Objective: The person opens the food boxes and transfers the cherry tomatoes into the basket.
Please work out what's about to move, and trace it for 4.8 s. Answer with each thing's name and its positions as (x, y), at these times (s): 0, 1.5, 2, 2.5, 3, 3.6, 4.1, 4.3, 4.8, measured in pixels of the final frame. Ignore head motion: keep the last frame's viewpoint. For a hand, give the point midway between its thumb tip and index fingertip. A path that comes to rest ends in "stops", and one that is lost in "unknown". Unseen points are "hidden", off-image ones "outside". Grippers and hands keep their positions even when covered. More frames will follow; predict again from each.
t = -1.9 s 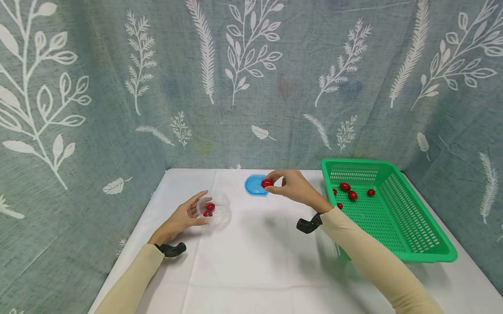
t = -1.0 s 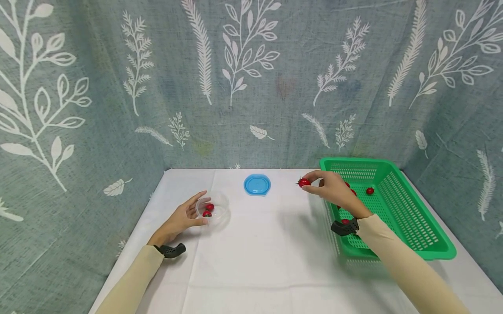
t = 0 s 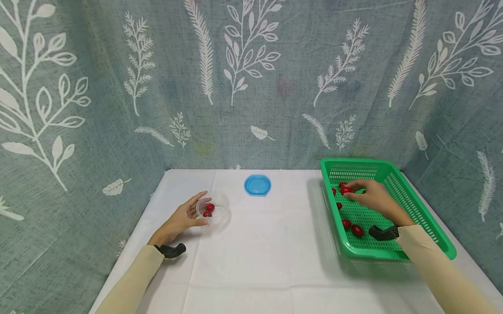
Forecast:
red cherry tomato: (346, 190) (350, 209) stops
right hand: (334, 192) (323, 185) (291, 183) (254, 183) (221, 194) (202, 208) (198, 213) stops

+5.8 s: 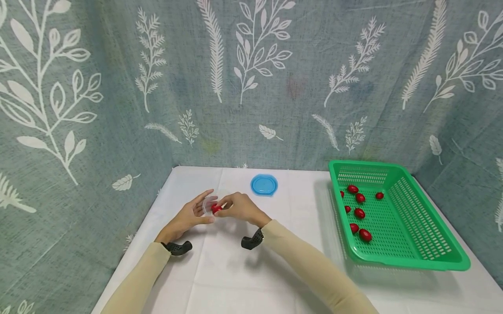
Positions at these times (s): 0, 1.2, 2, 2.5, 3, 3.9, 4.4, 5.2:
red cherry tomato: (216, 208) (232, 197) (250, 191) (267, 188) (292, 186) (340, 190) (358, 193) (394, 215)
right hand: (208, 211) (222, 198) (241, 191) (256, 187) (279, 185) (324, 188) (342, 192) (356, 204)

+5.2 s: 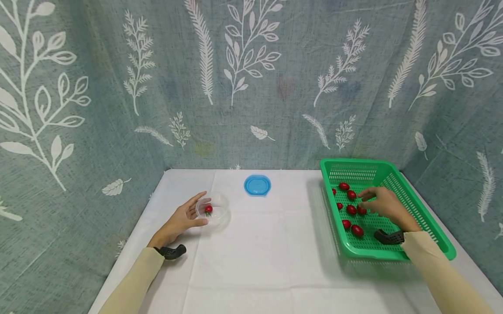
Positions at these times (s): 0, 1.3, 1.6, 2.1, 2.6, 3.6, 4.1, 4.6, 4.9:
right hand: (348, 201) (283, 186) (266, 185) (243, 192) (218, 203) (201, 209) (197, 213) stops

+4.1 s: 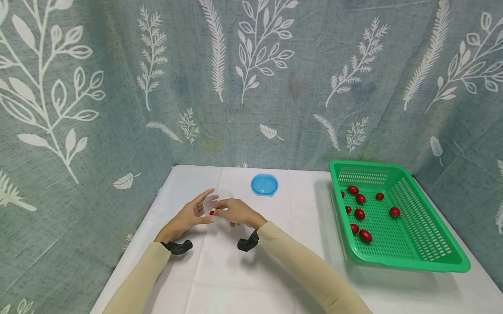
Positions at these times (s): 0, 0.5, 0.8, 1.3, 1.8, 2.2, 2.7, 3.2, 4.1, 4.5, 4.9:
small red cherry tomato: (212, 213) (214, 215) (214, 213) (217, 211) (219, 210) (220, 209) (227, 201) (240, 194) (271, 191) (291, 189) (313, 189)
right hand: (204, 210) (205, 212) (205, 213) (204, 214) (209, 214) (211, 210) (218, 203) (230, 197) (261, 194) (281, 191) (302, 192)

